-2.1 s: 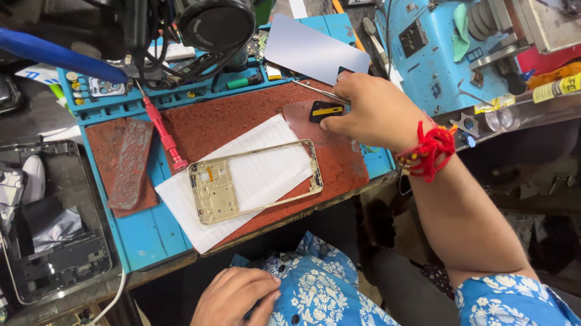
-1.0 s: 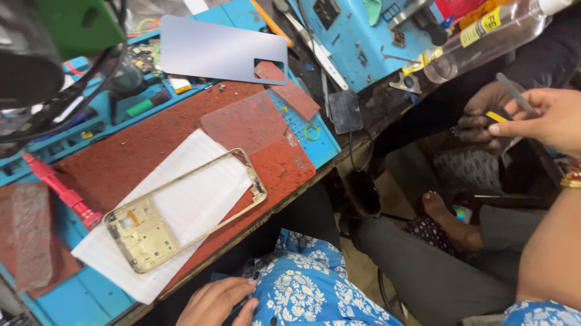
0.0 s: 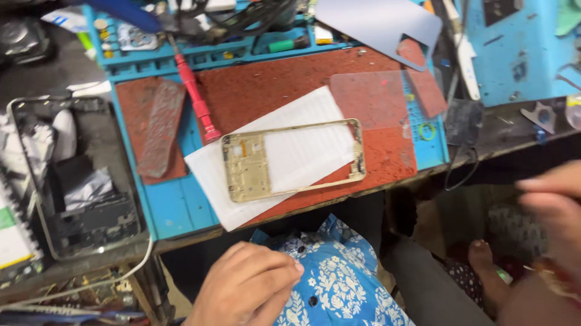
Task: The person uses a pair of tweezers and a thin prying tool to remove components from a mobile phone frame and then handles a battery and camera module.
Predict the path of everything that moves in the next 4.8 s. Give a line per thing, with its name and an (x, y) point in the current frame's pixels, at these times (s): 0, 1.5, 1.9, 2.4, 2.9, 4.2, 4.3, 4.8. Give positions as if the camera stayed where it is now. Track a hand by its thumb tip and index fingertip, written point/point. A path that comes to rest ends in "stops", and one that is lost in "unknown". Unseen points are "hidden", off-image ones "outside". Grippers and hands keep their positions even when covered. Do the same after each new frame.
opened phone with yellow-edged battery: (11, 231) (11, 231) (11, 231) (11, 231) outside outside stops
metal tweezers: hidden hidden hidden (401, 132) (389, 114) (398, 148) stops
left hand: (295, 286)/(297, 272) (280, 312)/(254, 306) (169, 279)/(153, 280) (1, 241)/outside (8, 230)/outside outside outside outside
right hand: (525, 200)/(539, 188) (361, 216)/(370, 205) (339, 242)/(335, 229) (410, 163)/(411, 146) (395, 136)/(409, 114) (329, 195)/(328, 178) (328, 194)/(326, 179) (326, 190)/(323, 179)

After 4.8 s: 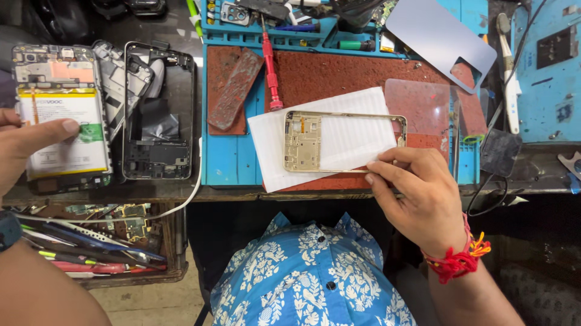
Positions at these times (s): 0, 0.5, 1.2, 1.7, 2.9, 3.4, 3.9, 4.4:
gold phone frame: (345, 143) (351, 141) (419, 119) (477, 135) (454, 152) (371, 175) (356, 192) (387, 171)
opened phone with yellow-edged battery: (62, 120) (49, 117) (47, 165) (312, 150) (349, 136) (342, 131) stops
left hand: (68, 128)/(49, 131) (64, 132)/(72, 129) (61, 197)/(39, 162) (314, 170)/(298, 67) (350, 152)/(347, 46) (337, 231)/(299, 117) (315, 249)/(272, 125) (300, 175)/(311, 148)
right hand: (372, 177)/(373, 164) (383, 171)/(384, 166) (444, 155)/(452, 154) (497, 182)/(506, 184) (480, 194)/(492, 191) (416, 202)/(428, 196) (404, 219)/(420, 209) (455, 203)/(451, 190)

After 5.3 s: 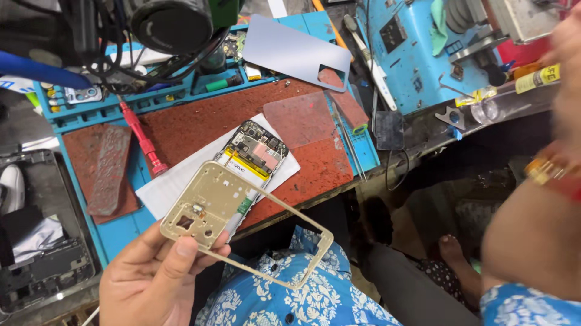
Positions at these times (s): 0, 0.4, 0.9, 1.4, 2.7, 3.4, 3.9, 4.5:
gold phone frame: (247, 225) (249, 235) (253, 239) (251, 247) (262, 265) (276, 267) (263, 270) (264, 277)
black camera lens cover: hidden hidden hidden hidden (277, 257) (266, 256) (248, 260) (253, 264)
left hand: (184, 242)/(190, 212) (190, 252)/(197, 220) (194, 257)/(199, 223) (193, 262)/(200, 229) (229, 275)/(237, 235) (239, 283)/(245, 245) (229, 278)/(238, 242) (233, 280)/(247, 240)
right hand: (497, 111)/(501, 101) (513, 99)/(515, 89) (524, 91)/(523, 80) (534, 75)/(532, 56) (294, 265)/(290, 251) (279, 264)/(283, 252) (273, 270)/(275, 255) (261, 286)/(251, 250)

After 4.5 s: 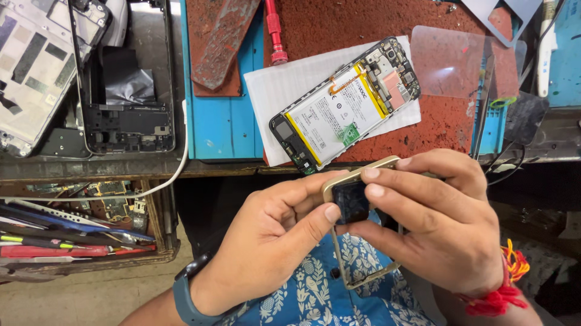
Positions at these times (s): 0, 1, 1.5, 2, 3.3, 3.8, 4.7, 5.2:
gold phone frame: (368, 222) (358, 225) (358, 223) (371, 227) (364, 221) (354, 231) (342, 228) (350, 230)
black camera lens cover: (350, 202) hidden hidden hidden hidden (433, 99) stops
left hand: (334, 212)/(354, 173) (320, 203)/(343, 174) (321, 207)/(341, 176) (339, 218)/(359, 182) (331, 212)/(349, 177) (313, 204)/(332, 174) (308, 206)/(318, 169) (318, 213)/(326, 169)
right hand: (349, 227)/(371, 188) outside (446, 265)/(451, 267) (390, 207)/(385, 195) (436, 156)/(424, 147) (439, 100)/(461, 85) (577, 104)/outside (489, 130)/(498, 110)

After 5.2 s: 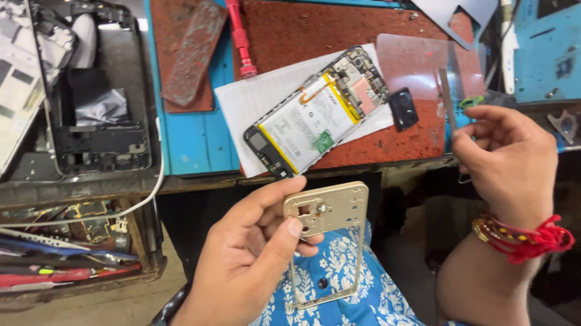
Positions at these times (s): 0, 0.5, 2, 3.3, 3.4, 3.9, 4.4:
gold phone frame: (327, 243) (327, 240) (333, 245) (328, 245) (328, 245) (331, 249) (340, 250)
metal tweezers: (449, 109) (477, 226) (413, 231) (405, 243) (404, 245) (445, 201) (410, 238)
left hand: (294, 228)/(301, 183) (299, 227)/(307, 185) (312, 243)/(316, 198) (331, 244)/(315, 211) (331, 245)/(316, 212) (333, 249)/(321, 217) (340, 254)/(333, 221)
right hand: (459, 133)/(466, 113) (473, 235)/(483, 224) (395, 236)/(406, 228) (384, 249)/(400, 243) (384, 251)/(399, 244) (470, 218)/(458, 202) (353, 243)/(355, 227)

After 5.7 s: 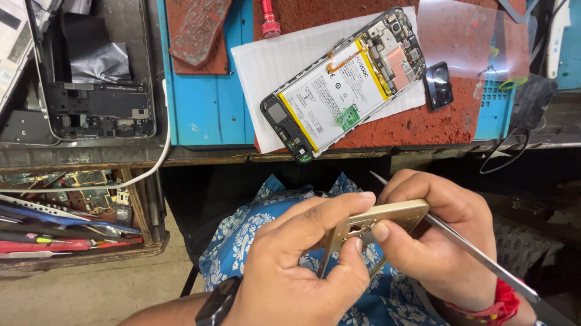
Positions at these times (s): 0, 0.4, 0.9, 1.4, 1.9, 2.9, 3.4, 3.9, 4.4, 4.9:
gold phone frame: (370, 243) (369, 244) (377, 276) (355, 262) (354, 265) (346, 271) (349, 265) (344, 263) (345, 263) (348, 260)
metal tweezers: (463, 245) (458, 239) (447, 223) (481, 274) (451, 266) (403, 272) (457, 319) hidden hidden hidden
left hand: (360, 247)/(369, 197) (365, 245)/(366, 200) (364, 321)/(378, 310) outside/(363, 309) (334, 317)/(363, 317) outside outside outside outside outside
right hand: (376, 228)/(388, 217) (377, 232)/(385, 226) (442, 322)/(428, 298) outside/(427, 308) outside outside outside/(483, 323) outside outside outside

